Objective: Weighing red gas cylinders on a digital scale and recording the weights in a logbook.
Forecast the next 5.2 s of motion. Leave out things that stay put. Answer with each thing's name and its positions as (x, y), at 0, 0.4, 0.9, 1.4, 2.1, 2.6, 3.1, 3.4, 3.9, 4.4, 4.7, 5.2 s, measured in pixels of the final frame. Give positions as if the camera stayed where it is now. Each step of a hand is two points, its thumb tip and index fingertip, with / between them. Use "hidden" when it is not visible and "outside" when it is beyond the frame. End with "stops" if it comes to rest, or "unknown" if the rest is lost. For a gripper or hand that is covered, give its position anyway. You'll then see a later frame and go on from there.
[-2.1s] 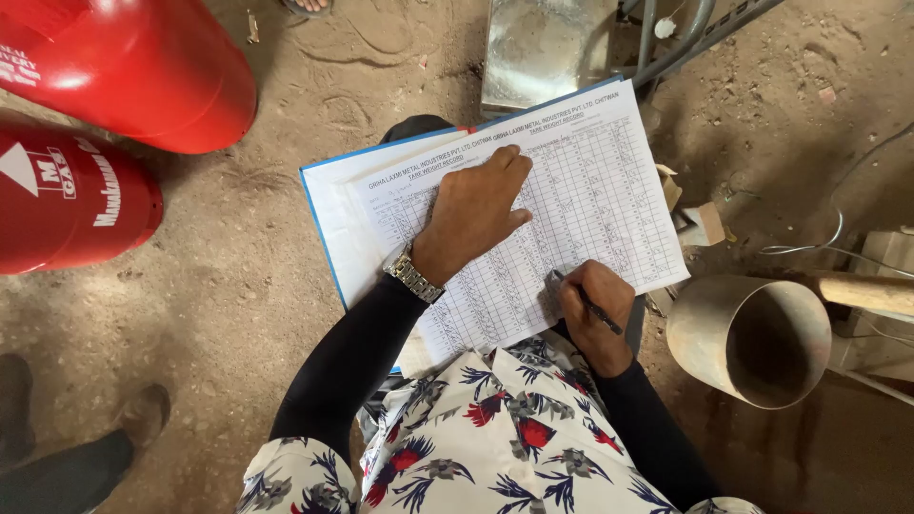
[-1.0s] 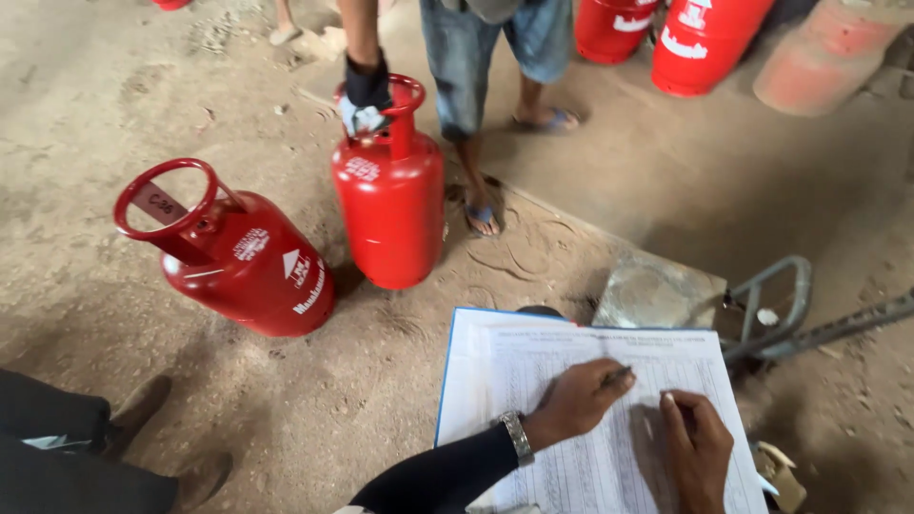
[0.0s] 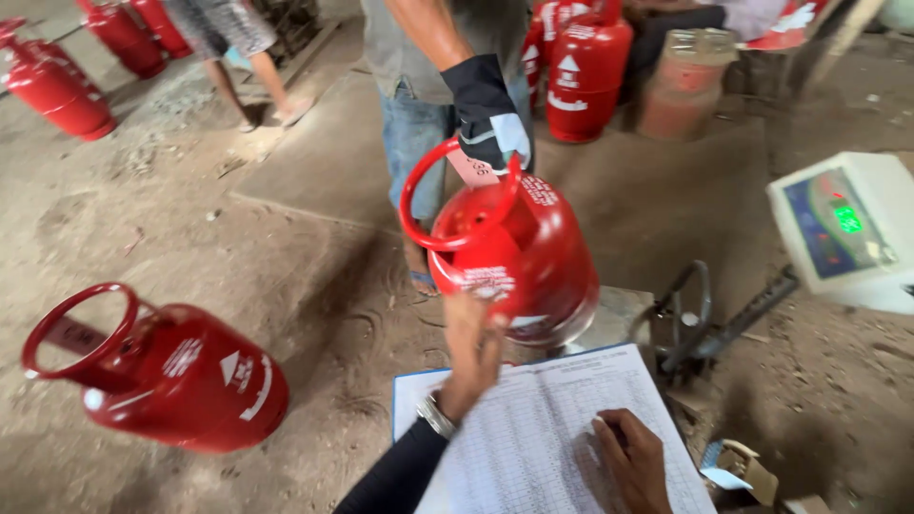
black pen: (578, 339) (597, 282) (620, 212) (615, 204) (518, 379) (530, 390) (537, 399) (535, 400) (535, 393) (535, 395) (532, 393) (538, 400)
small white chalk piece: (598, 423) (601, 422) (599, 426) (602, 423) (608, 426) (612, 428) (650, 323) (655, 273) (648, 267) (640, 244) hidden hidden
red gas cylinder: (514, 257) (595, 272) (606, 273) (611, 273) (592, 272) stops
left hand: (500, 318)/(497, 292) (547, 236)/(545, 217) (637, 216)/(615, 200) (637, 207)/(619, 199) (538, 374)/(551, 388) (550, 387)/(553, 401) (556, 398)/(557, 405) (556, 399)/(555, 407) (553, 392)/(554, 400) (553, 394)/(551, 408) (551, 393)/(547, 407) (557, 397)/(550, 415)
right hand: (599, 421)/(602, 418) (598, 425)/(600, 424) (601, 428)/(601, 428) (601, 428)/(601, 428) (597, 429)/(594, 415) (610, 429)/(608, 412) (646, 331)/(653, 315) (655, 275)/(657, 269) (647, 268)/(650, 261) (639, 242)/(637, 230) (682, 340)/(691, 350) (634, 436)/(637, 430)

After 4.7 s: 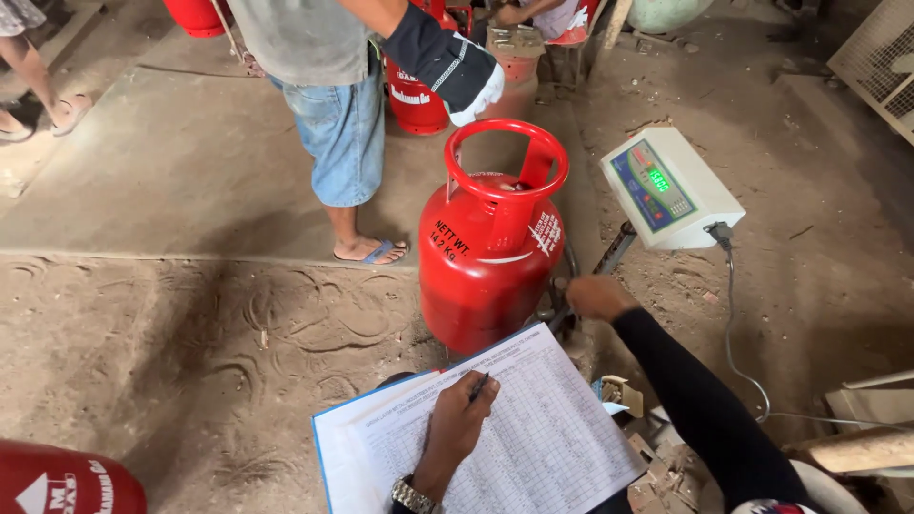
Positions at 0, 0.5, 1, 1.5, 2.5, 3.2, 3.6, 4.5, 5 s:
black pen: (477, 388) (482, 392) (491, 463) (613, 462) outside (542, 419) (545, 422) (564, 419) (464, 462)
left hand: (495, 382)/(493, 397) (500, 384)/(494, 403) (486, 437)/(530, 436) (442, 416)/(433, 398) (465, 421)/(443, 381) (438, 446)/(403, 383) (451, 453)/(424, 392) (451, 454)/(424, 394) (480, 437)/(490, 422)
right hand: (577, 301)/(585, 308) (572, 397)/(573, 391) (512, 489)/(508, 467) (596, 458)/(604, 446) outside/(505, 493) (526, 412)/(530, 415) (530, 411)/(532, 420) (548, 406)/(546, 416) (487, 470)/(477, 436)

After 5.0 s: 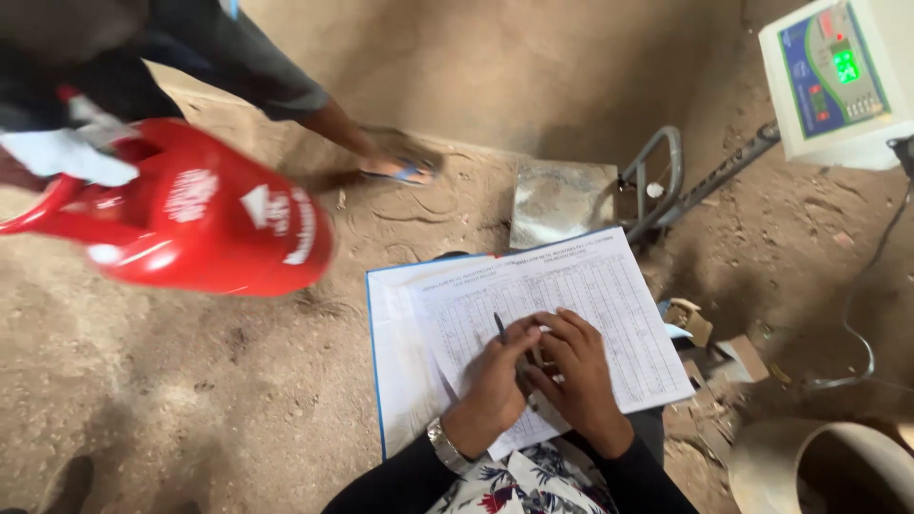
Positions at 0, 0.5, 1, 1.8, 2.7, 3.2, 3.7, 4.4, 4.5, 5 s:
black pen: (511, 350) (483, 275) (516, 43) (603, 57) (504, 264) (520, 279) (525, 278) (528, 271) (523, 277) (526, 362)
small white chalk piece: hidden (592, 303) (583, 304) (578, 305) (576, 303) (622, 277) (636, 121) hidden hidden hidden
red gas cylinder: (207, 214) (207, 214) (556, 132) (591, 133) (564, 138) stops
left hand: (533, 332)/(546, 320) (513, 263)/(527, 277) (534, 37)/(521, 10) (613, 60)/(606, 34) (525, 259)/(535, 272) (543, 274)/(543, 286) (543, 274)/(541, 283) (546, 270)/(536, 286) (544, 268)/(539, 282) (522, 322)/(561, 335)
right hand: (533, 363)/(530, 330) (593, 304)/(592, 301) (582, 308)/(582, 306) (575, 313)/(575, 307) (577, 314)/(573, 297) (616, 281)/(622, 263) (638, 121)/(642, 117) (632, 193)/(635, 195) (622, 220)/(625, 214) (522, 376)/(520, 354)

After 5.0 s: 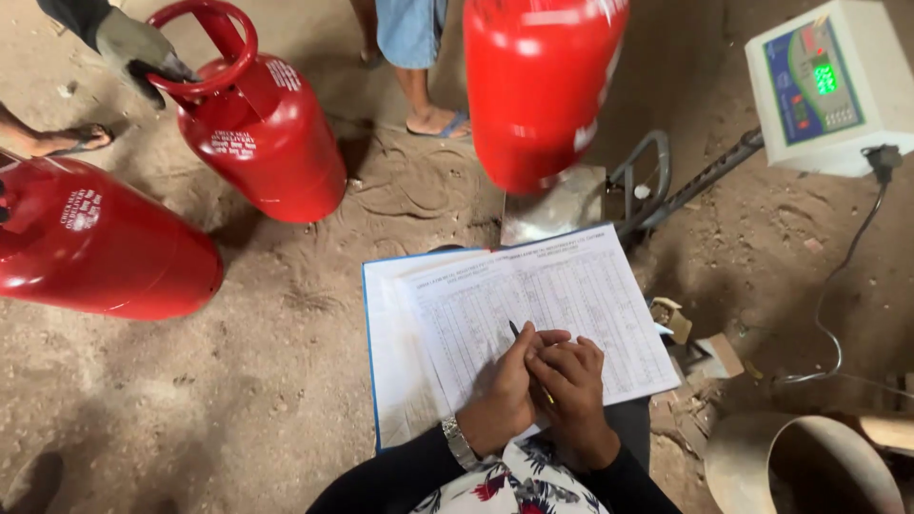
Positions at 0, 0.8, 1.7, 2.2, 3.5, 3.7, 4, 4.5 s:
black pen: (531, 363) (515, 367) (512, 335) (512, 332) (475, 305) (465, 243) (521, 179) (616, 73)
red gas cylinder: (264, 136) (264, 136) (264, 136) (264, 136) (264, 136) (264, 136) (578, 126) (589, 135)
left hand: (527, 324)/(566, 337) (440, 341)/(413, 298) (447, 342)/(421, 281) (447, 344)/(422, 285) (495, 274)/(511, 289) (489, 223)/(507, 242) (535, 92)/(526, 55) (635, 73)/(621, 60)
right hand: (528, 376)/(528, 354) (505, 364)/(500, 351) (491, 323)/(494, 330) (492, 321)/(496, 330) (575, 285)/(575, 278) (570, 284)/(570, 279) (573, 287)/(572, 284) (574, 292)/(571, 291)

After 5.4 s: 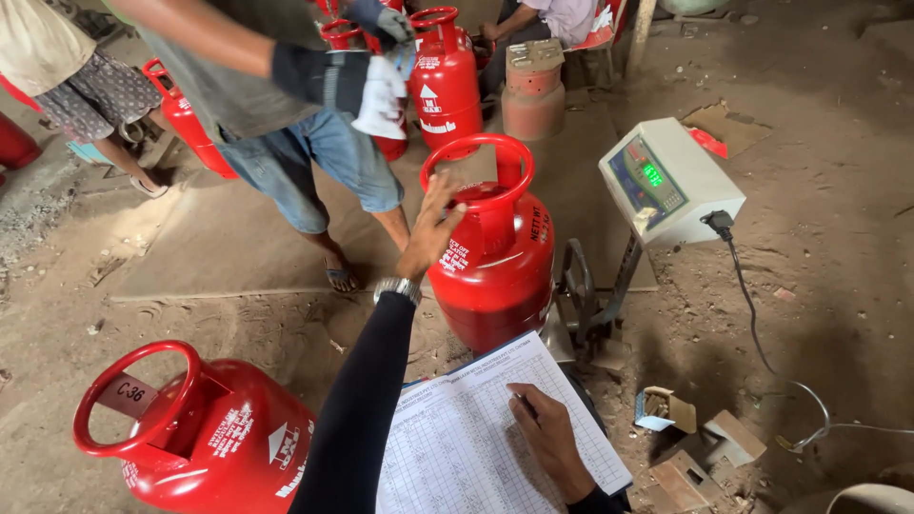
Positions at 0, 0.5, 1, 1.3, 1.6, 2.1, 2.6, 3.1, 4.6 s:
black pen: (448, 211) (415, 388) (437, 402) (432, 406) (430, 408) (429, 406) (434, 465) (466, 493) (508, 416)
small white chalk piece: (514, 395) (523, 362) (531, 329) (536, 309) (508, 243) (485, 287) (420, 375) (346, 473) hidden
blue-covered logbook: (478, 435) (478, 435) (478, 435) (478, 435) (478, 435) (478, 435) (478, 435) (473, 446) (446, 448)
left hand: (463, 207)/(461, 182) (430, 375)/(446, 378) (453, 393)/(462, 393) (447, 398)/(454, 401) (445, 400)/(452, 405) (444, 395)/(451, 402) (429, 430)/(461, 425) (362, 465)/(364, 439) (458, 422)/(450, 386)
right hand: (511, 401)/(509, 391) (520, 402)/(514, 389) (525, 401)/(522, 386) (540, 313)/(539, 313) (506, 238)/(508, 234) (484, 291)/(487, 290) (432, 469)/(421, 451) (456, 499)/(446, 481) (492, 407)/(496, 411)

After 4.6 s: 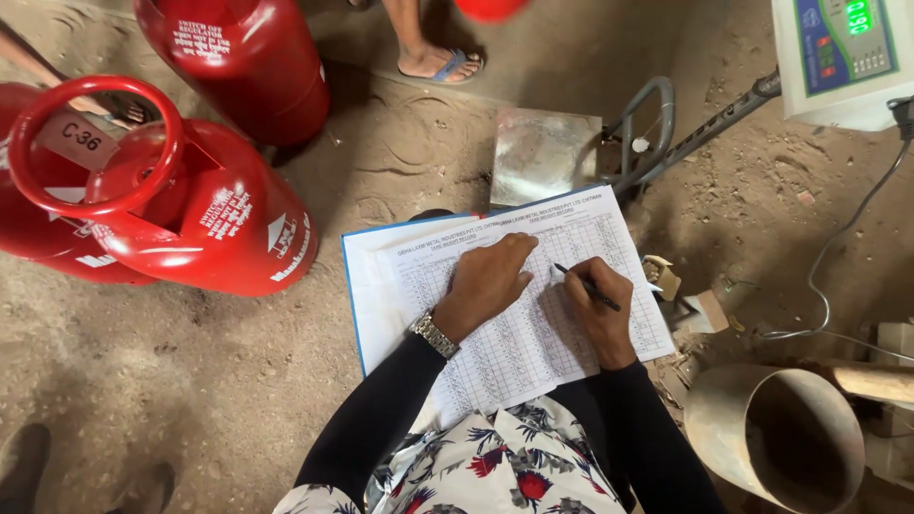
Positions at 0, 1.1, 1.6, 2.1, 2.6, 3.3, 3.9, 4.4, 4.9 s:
black pen: (587, 287) (586, 283) (665, 302) (675, 338) (503, 289) (557, 151) (615, 6) (545, 148) (493, 252)
red gas cylinder: (243, 60) (243, 60) (243, 60) (243, 60) (243, 60) (243, 60) (645, 97) (611, 101) (611, 101)
left hand: (531, 278)/(533, 238) (533, 280)/(534, 241) (499, 241)/(487, 205) (431, 233)/(398, 207) (515, 260)/(516, 250) (592, 63)/(577, 22) (643, 3)/outside (595, 24)/outside (515, 247)/(523, 249)
right hand: (571, 272)/(574, 277) (572, 268)/(578, 279) (651, 284)/(644, 290) (665, 320)/(656, 325) (601, 310)/(609, 298) (595, 271)/(593, 266) (584, 279)/(582, 271) (583, 275)/(580, 266) (590, 286)/(586, 271)

